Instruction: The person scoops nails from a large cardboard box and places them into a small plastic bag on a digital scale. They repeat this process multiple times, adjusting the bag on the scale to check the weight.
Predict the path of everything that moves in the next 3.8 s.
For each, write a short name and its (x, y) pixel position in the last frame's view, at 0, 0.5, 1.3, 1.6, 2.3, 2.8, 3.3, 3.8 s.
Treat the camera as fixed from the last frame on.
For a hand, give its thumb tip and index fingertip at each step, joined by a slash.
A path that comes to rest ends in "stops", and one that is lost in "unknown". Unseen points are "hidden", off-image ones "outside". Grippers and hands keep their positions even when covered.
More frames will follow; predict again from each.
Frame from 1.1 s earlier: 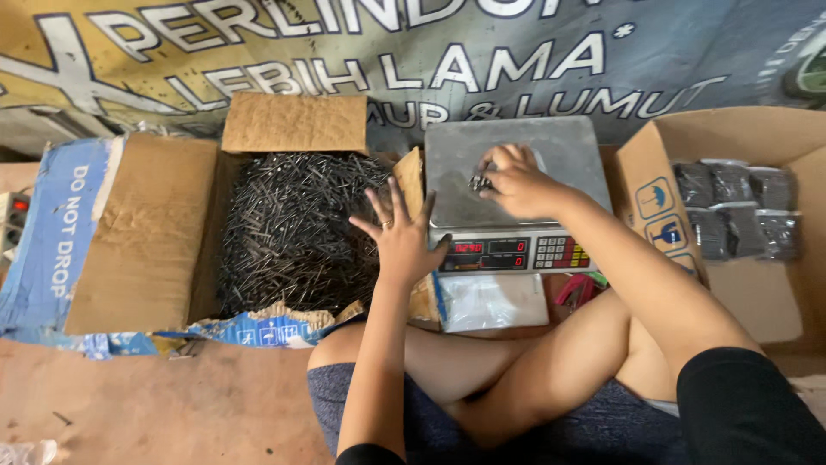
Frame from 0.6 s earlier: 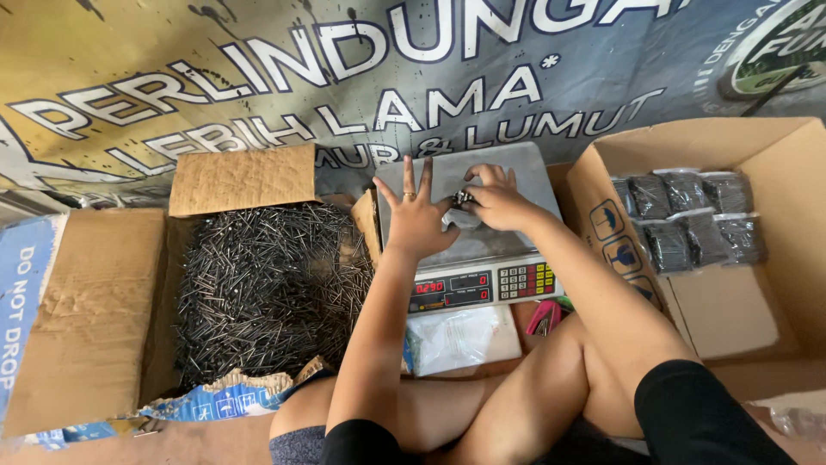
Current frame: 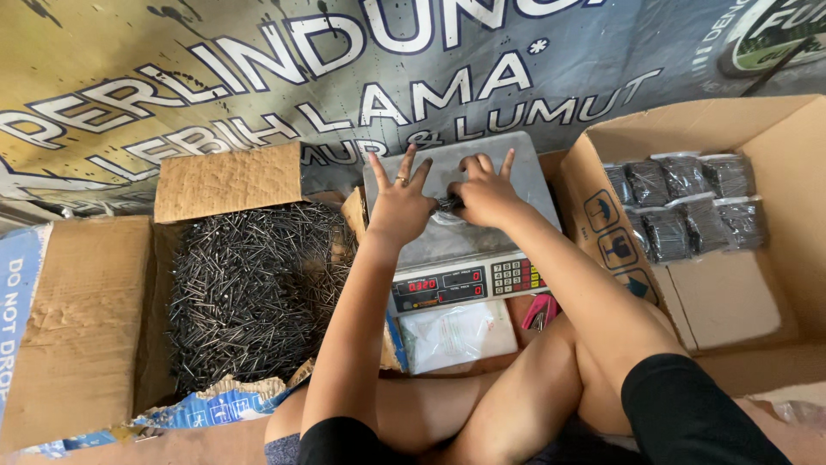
left hand: (437, 218)/(439, 212) (435, 218)/(437, 214) (434, 215)/(436, 213) (428, 215)/(431, 213) (440, 223)/(436, 210) (410, 288)/(395, 230) (378, 349)/(337, 302) (380, 350)/(339, 301)
right hand: (449, 218)/(449, 199) (464, 219)/(463, 207) (470, 219)/(467, 205) (467, 218)/(469, 208) (476, 217)/(460, 200) (549, 218)/(542, 179) (553, 279)/(554, 243) (540, 289)/(541, 252)

